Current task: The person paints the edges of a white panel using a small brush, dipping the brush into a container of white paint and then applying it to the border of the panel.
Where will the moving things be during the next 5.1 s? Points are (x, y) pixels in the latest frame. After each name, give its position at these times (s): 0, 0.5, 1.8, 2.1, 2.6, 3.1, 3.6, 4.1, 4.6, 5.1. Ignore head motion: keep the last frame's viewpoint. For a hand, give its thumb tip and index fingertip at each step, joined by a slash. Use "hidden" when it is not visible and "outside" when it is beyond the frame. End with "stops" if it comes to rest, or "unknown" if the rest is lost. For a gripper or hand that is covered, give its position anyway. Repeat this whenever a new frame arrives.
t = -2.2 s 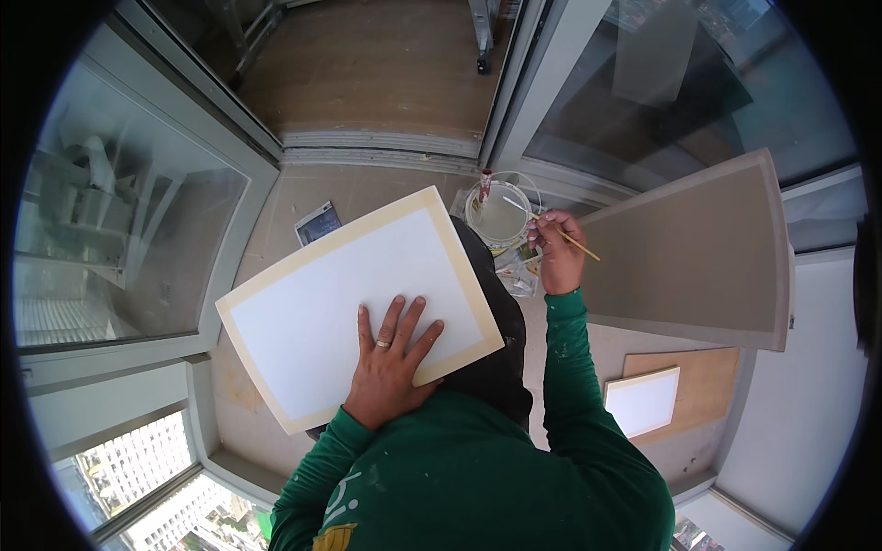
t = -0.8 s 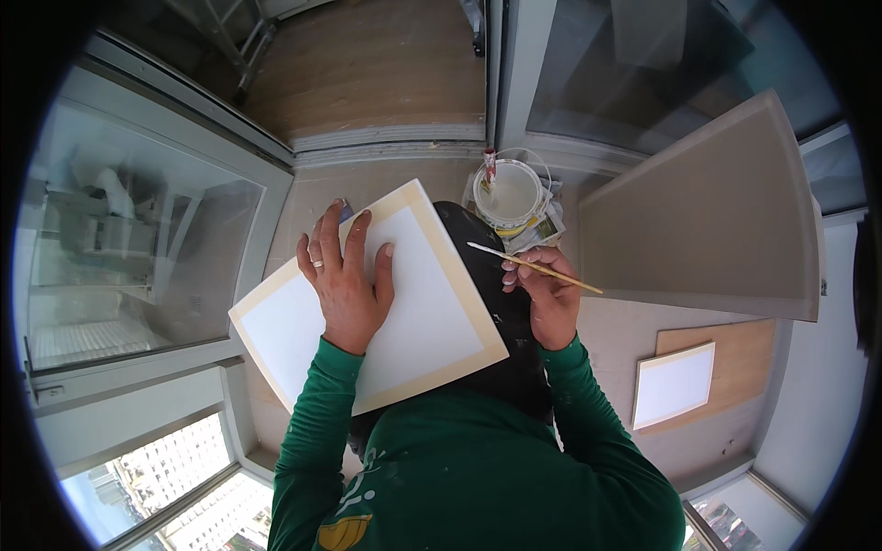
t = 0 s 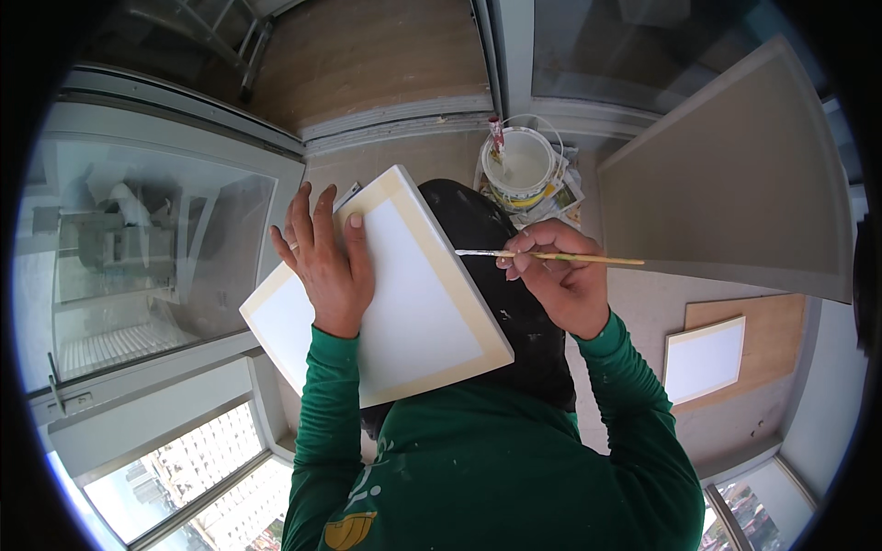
right hand: (517, 260)/(514, 243) (505, 261)/(503, 246) (500, 250)/(496, 237) (504, 256)/(497, 243) (510, 265)/(503, 256) (513, 271)/(505, 261) (517, 279)/(509, 269) (516, 286)/(511, 275) (500, 252)/(494, 240) (503, 255)/(496, 243)

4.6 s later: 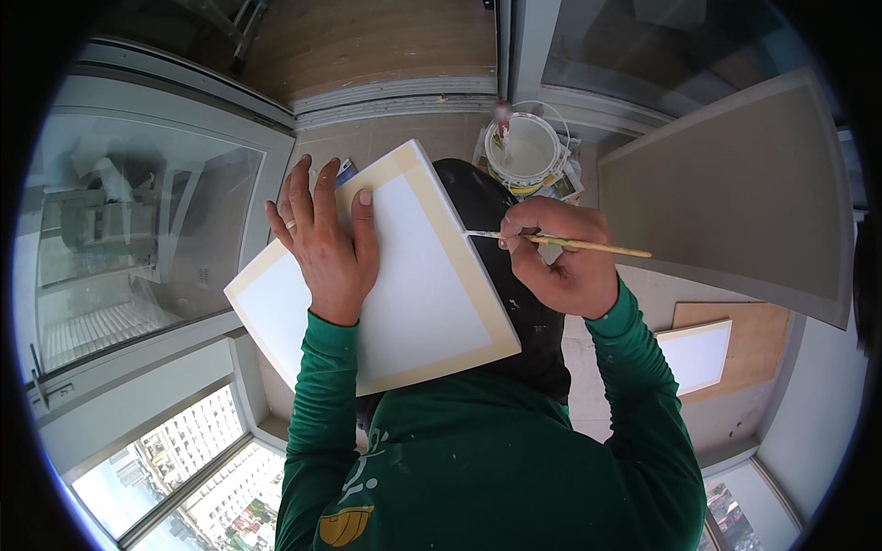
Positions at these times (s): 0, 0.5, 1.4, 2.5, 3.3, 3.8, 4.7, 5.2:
small wooden-handled paintbrush: (558, 241) (562, 246) (571, 281) (569, 290) (542, 229) (554, 238) (549, 228) (554, 239)
right hand: (515, 246)/(511, 232) (518, 249)/(514, 236) (532, 285)/(528, 277) (528, 284)/(523, 276) (505, 229)/(500, 209) (514, 239)/(507, 220) (510, 230)/(502, 216) (515, 241)/(506, 228)

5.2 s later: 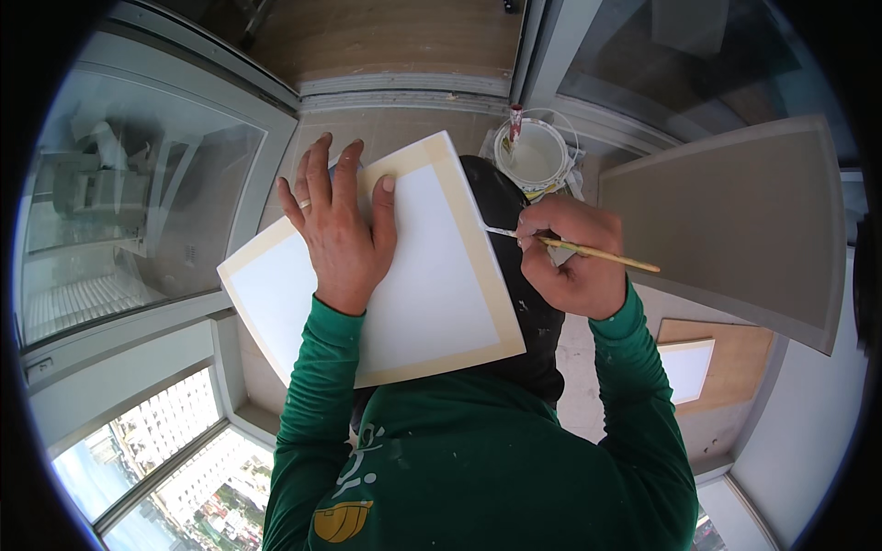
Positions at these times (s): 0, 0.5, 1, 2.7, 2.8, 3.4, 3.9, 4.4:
white panel with masking tape border: (382, 270) (381, 269) (384, 259) (384, 253) (383, 256) (391, 253) stops
small wooden-handled paintbrush: (572, 247) (584, 275) (597, 143) (570, 184) (567, 188) (601, 214) (586, 268) (582, 259)
right hand: (532, 245)/(527, 231) (544, 274)/(539, 263) (571, 148)/(570, 142) (558, 184)/(557, 181) (560, 187)/(559, 182) (590, 213)/(587, 202) (554, 268)/(556, 263) (546, 264)/(550, 254)

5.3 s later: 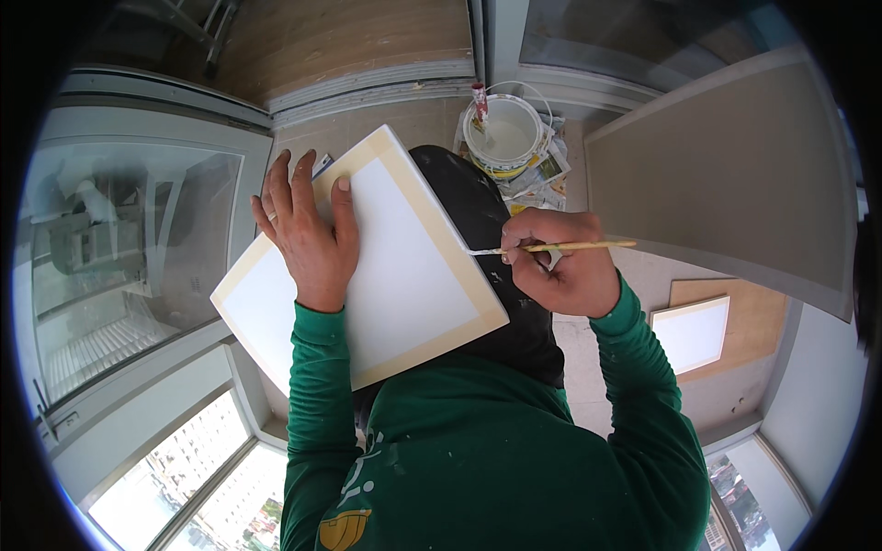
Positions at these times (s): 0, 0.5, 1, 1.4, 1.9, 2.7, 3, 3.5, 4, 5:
small wooden-handled paintbrush: (553, 247) (550, 246) (551, 243) (549, 248) (562, 277) (552, 261) (555, 272) (551, 260) (544, 250) (556, 261)
right hand: (516, 258)/(511, 245) (513, 257)/(509, 244) (513, 254)/(508, 243) (512, 259)/(507, 246) (527, 287)/(526, 279) (514, 265)/(510, 252) (521, 281)/(518, 272) (516, 266)/(512, 256) (510, 257)/(505, 241) (518, 268)/(514, 258)

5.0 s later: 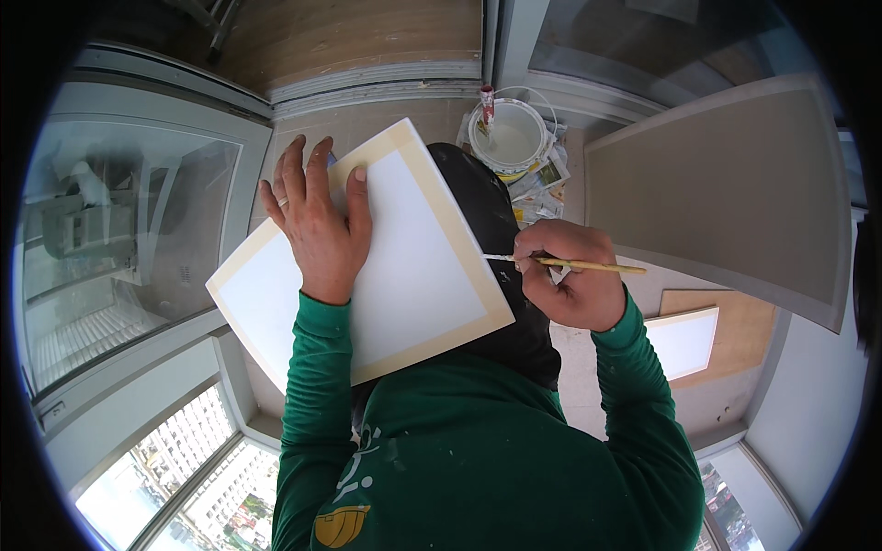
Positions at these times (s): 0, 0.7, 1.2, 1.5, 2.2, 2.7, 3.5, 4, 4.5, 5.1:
white panel with masking tape border: (367, 262) (365, 262) (361, 258) (359, 257) (354, 254) stops
small wooden-handled paintbrush: (565, 263) (582, 240) (539, 134) (526, 133) (521, 131) hidden hidden hidden hidden (537, 142)
right hand: (527, 269)/(525, 258) (548, 245)/(545, 236) (526, 137)/(525, 131) (511, 134)/(510, 129) (511, 132)/(514, 136) (503, 138)/(505, 143) (508, 143)/(512, 146) (508, 147)/(514, 151) (509, 153)/(513, 154) (525, 146)/(529, 143)

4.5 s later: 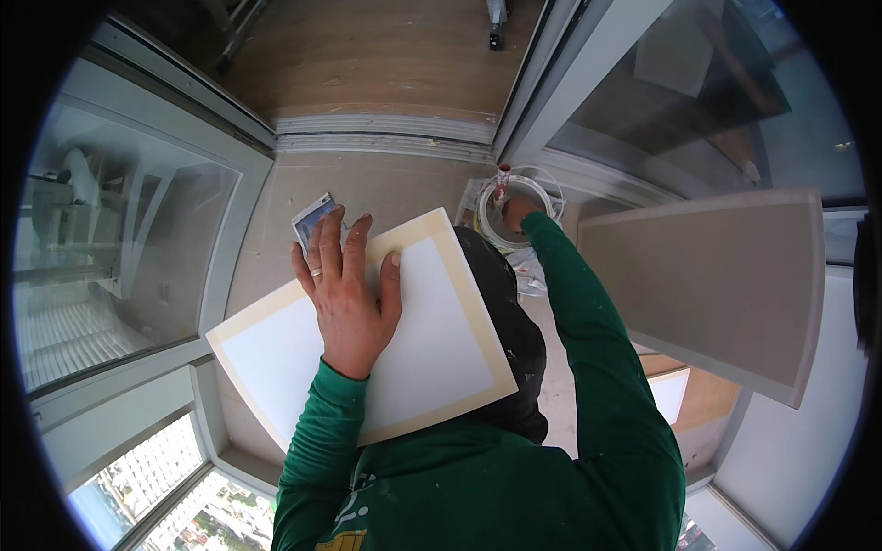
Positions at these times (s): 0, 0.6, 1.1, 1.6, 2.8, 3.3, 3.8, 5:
small wooden-handled paintbrush: hidden (539, 217) (558, 240) (556, 246) (565, 248) (553, 255) (575, 270) (579, 370)
left hand: (387, 255)/(365, 220) (392, 250)/(372, 213) (395, 252)/(377, 215) (392, 252)/(376, 219) (403, 270)/(398, 243) (425, 391)/(409, 346) (440, 417)/(430, 362) (419, 359)/(398, 318)
right hand: (507, 221)/(509, 221) (527, 220)/(531, 217) (541, 236)/(539, 234) (543, 243)/(541, 241) (555, 242)/(553, 238) (542, 250)/(543, 246) (570, 269)/(568, 258) (553, 377)/(554, 370)

